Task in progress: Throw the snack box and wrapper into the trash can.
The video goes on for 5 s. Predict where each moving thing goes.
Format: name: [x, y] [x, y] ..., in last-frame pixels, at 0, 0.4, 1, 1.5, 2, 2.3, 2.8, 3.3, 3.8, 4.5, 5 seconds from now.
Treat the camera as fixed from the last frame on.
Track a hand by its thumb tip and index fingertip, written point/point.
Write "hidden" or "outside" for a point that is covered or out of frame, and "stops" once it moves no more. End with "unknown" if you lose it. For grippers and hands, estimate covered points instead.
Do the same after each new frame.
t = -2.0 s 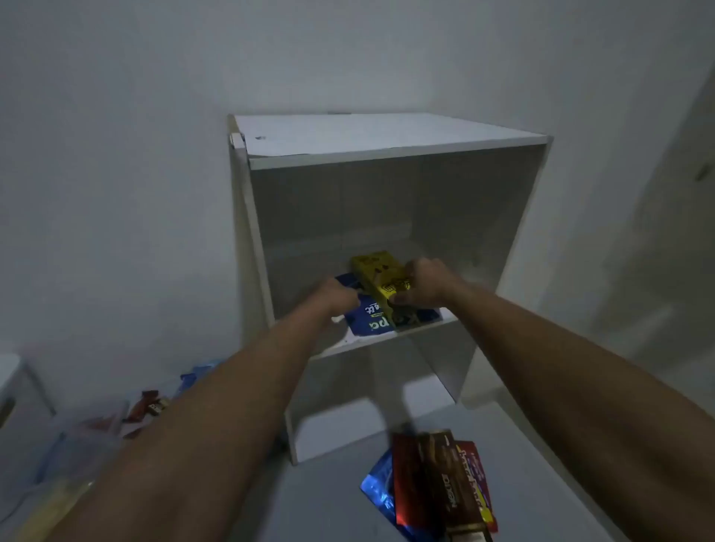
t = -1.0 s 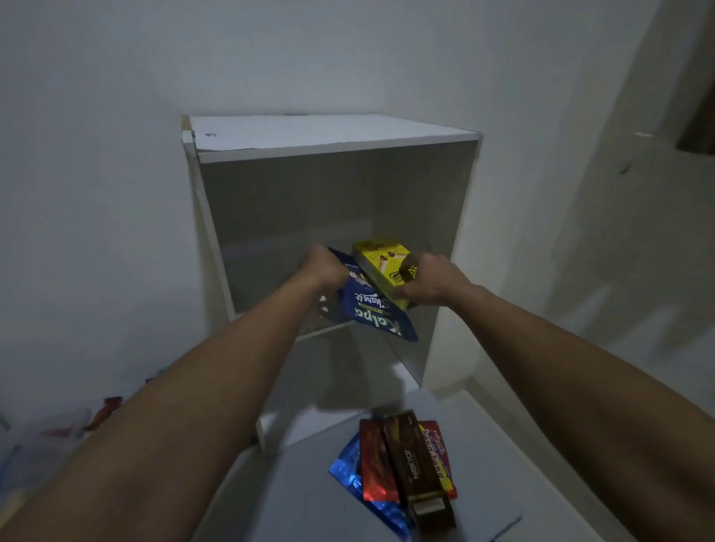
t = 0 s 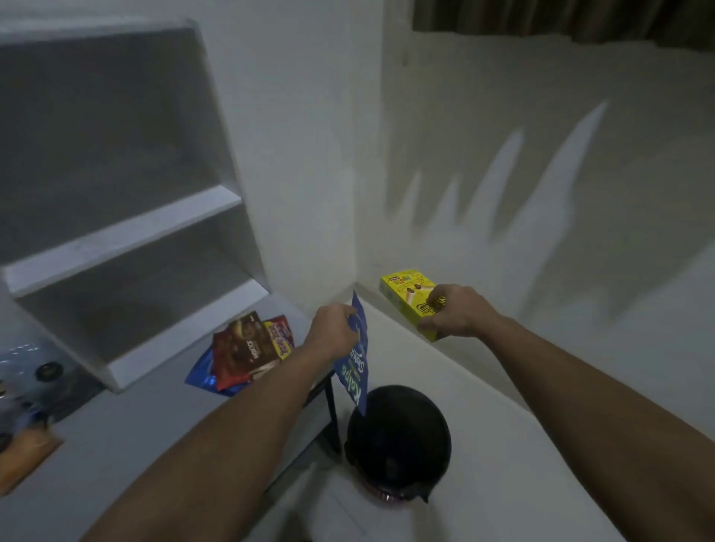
blue Kalpa snack wrapper: [354, 358] [386, 418] [381, 451] [376, 455] [376, 455] [376, 455] [376, 455] [376, 455] [376, 455] [376, 455] hidden
yellow snack box: [412, 300] [435, 390] [420, 440] [396, 464] stops
brown Nextar snack box: [256, 344] [256, 344] [256, 344] [256, 344] [256, 344] [256, 344] [256, 344] [255, 347] [276, 337] [389, 315] [436, 391]
red and blue snack wrappers: [227, 361] [227, 361] [227, 361] [227, 361] [227, 361] [227, 361] [227, 361] [233, 369] [248, 357] [348, 326] [398, 393]
left hand: [345, 330]/[351, 320] [381, 385]/[384, 372] [376, 418]/[380, 420] [381, 406]/[379, 398] [364, 332]/[356, 310] [297, 316]/[288, 296] [230, 364]/[225, 360] [220, 368]/[200, 370] [232, 351]/[230, 326] [323, 316]/[330, 297] [392, 374]/[390, 364]
right hand: [421, 325]/[426, 303] [437, 402]/[447, 385] [409, 440]/[426, 433] [405, 413]/[421, 414] [379, 327]/[397, 313] [324, 307]/[341, 289] [251, 356]/[263, 339] [238, 376]/[249, 332] [260, 355]/[268, 317] [366, 325]/[381, 294] [420, 394]/[432, 368]

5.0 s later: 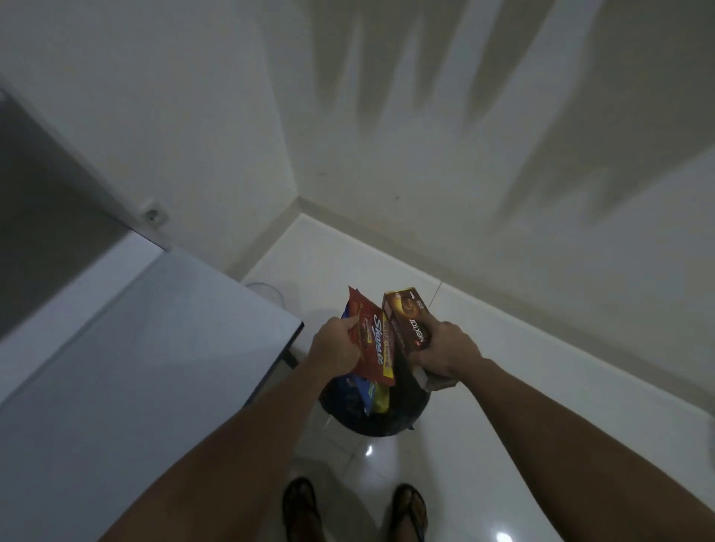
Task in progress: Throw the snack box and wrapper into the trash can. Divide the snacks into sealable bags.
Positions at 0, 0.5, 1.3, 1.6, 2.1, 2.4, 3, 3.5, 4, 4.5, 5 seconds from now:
brown Nextar snack box: [416, 333] [404, 364] [381, 381] [381, 381] [381, 381] [381, 381] hidden hidden hidden hidden hidden
red and blue snack wrappers: [370, 343] [357, 367] [355, 389] [355, 389] [355, 389] [355, 389] hidden hidden hidden hidden hidden
left hand: [363, 341]/[358, 324] [360, 367]/[361, 363] [375, 342]/[354, 323] [364, 319]/[326, 290] [53, 458]/[15, 403] outside outside outside outside unknown
right hand: [403, 357]/[412, 316] [391, 376]/[402, 346] [401, 340]/[408, 324] [378, 306]/[387, 271] [119, 377]/[139, 304] outside outside outside outside unknown

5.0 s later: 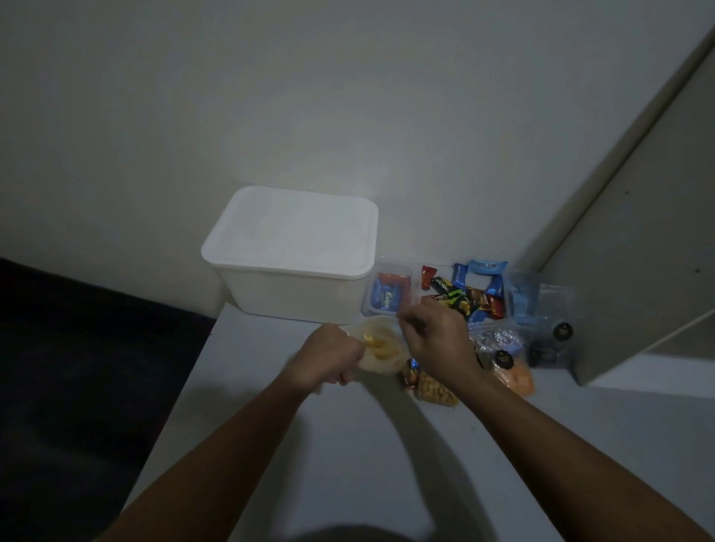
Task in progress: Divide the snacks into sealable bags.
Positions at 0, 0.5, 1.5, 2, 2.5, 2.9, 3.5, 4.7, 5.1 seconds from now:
zip bag of yellow snack sticks: [378, 346] [375, 358] [377, 343] [374, 352] [373, 365] [369, 348] [368, 349] [362, 352] [365, 345]
left hand: [355, 355]/[358, 371] [339, 319]/[345, 309] [363, 330]/[363, 321] [370, 324]/[367, 322] [373, 327]/[372, 322] [368, 324]/[363, 320] [364, 322]/[362, 319] [357, 318]/[355, 314] [351, 316]/[348, 309]
right hand: [405, 318]/[401, 314] [401, 320]/[398, 312] [404, 329]/[399, 321] [390, 328]/[389, 331] [388, 326]/[389, 330] [382, 325]/[382, 325] [384, 323]/[383, 324] [392, 325]/[393, 324] [396, 322]/[402, 320]

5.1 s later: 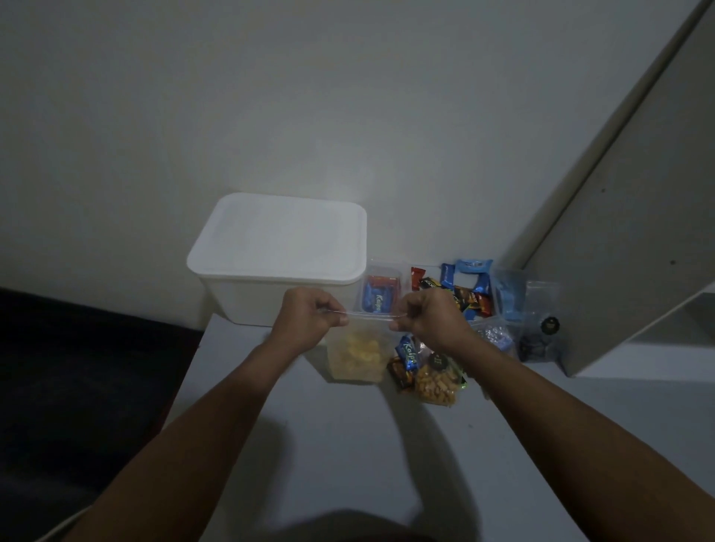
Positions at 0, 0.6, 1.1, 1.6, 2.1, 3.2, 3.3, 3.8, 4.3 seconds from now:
zip bag of yellow snack sticks: [361, 350] [365, 345] [355, 356] [357, 357] [362, 352] [350, 349] [351, 353] [343, 331] [342, 328]
left hand: [348, 322]/[344, 314] [341, 311]/[327, 316] [353, 318]/[356, 327] [359, 326]/[363, 335] [343, 325]/[349, 332] [329, 317]/[325, 312] [324, 317]/[322, 313] [311, 308]/[311, 304] [317, 298]/[307, 300]
right hand: [392, 325]/[400, 323] [389, 328]/[391, 323] [378, 332]/[383, 331] [379, 330]/[385, 341] [377, 326]/[374, 331] [384, 315]/[383, 310] [388, 308]/[381, 303] [378, 292]/[371, 286] [378, 295]/[374, 298]

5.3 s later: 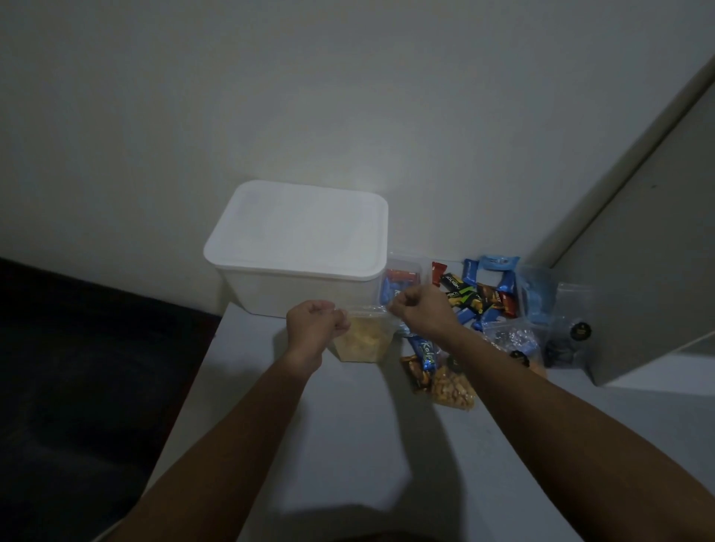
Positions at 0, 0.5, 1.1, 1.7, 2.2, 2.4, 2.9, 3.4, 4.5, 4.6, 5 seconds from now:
zip bag of yellow snack sticks: [362, 335] [361, 325] [379, 330] [379, 332] [384, 327] stops
small zip pouch of golden-brown snacks: [452, 382] [452, 382] [452, 382] [452, 382] [452, 382] [448, 391] [443, 407] [447, 409] [453, 393] stops
left hand: [347, 316]/[337, 308] [349, 304]/[326, 293] [353, 318]/[350, 315] [349, 315]/[341, 324] [427, 355]/[422, 360] [447, 357]/[445, 360] [460, 358]/[453, 375] [448, 386]/[451, 391] [433, 369]/[439, 370] [434, 367]/[441, 368] [441, 373]/[446, 372]
right hand: [389, 303]/[395, 315] [400, 300]/[405, 270] [447, 347]/[451, 332] [410, 318]/[403, 304] [471, 340]/[472, 339] [469, 356]/[475, 356] [477, 374]/[473, 374] [474, 385]/[478, 393] [472, 375]/[476, 380] [471, 386]/[474, 382] [484, 384]/[480, 384]

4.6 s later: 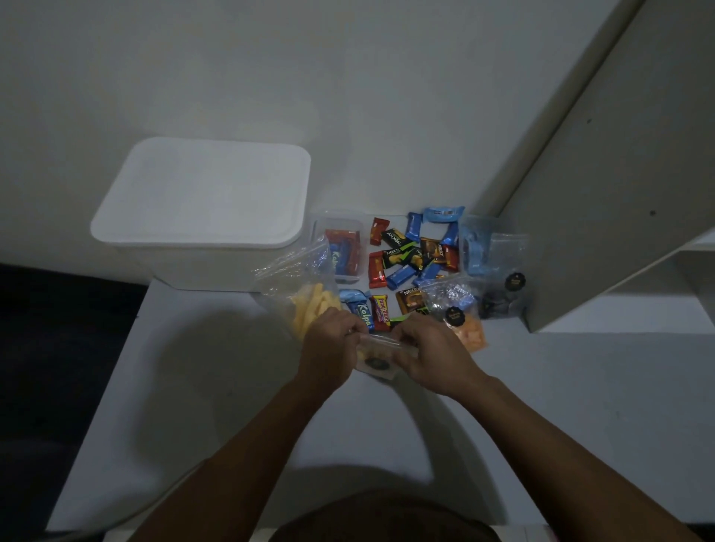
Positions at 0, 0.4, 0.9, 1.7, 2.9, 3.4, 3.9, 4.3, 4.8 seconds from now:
small zip pouch of golden-brown snacks: [378, 358] [382, 358] [384, 359] [383, 354] [378, 344] [379, 350] [383, 352] [368, 356] [319, 341]
left hand: [355, 334]/[362, 335] [364, 339]/[368, 338] [374, 343]/[374, 343] [377, 342]/[376, 341] [363, 324]/[345, 308] [369, 331]/[372, 333] [367, 328]/[373, 331] [349, 344]/[352, 331] [294, 332]/[291, 332]
right hand: [392, 351]/[395, 346] [406, 347]/[402, 347] [396, 345]/[399, 349] [411, 346]/[402, 347] [407, 332]/[403, 332] [390, 343]/[391, 334] [402, 332]/[402, 343] [392, 331]/[390, 343] [347, 308]/[343, 315]

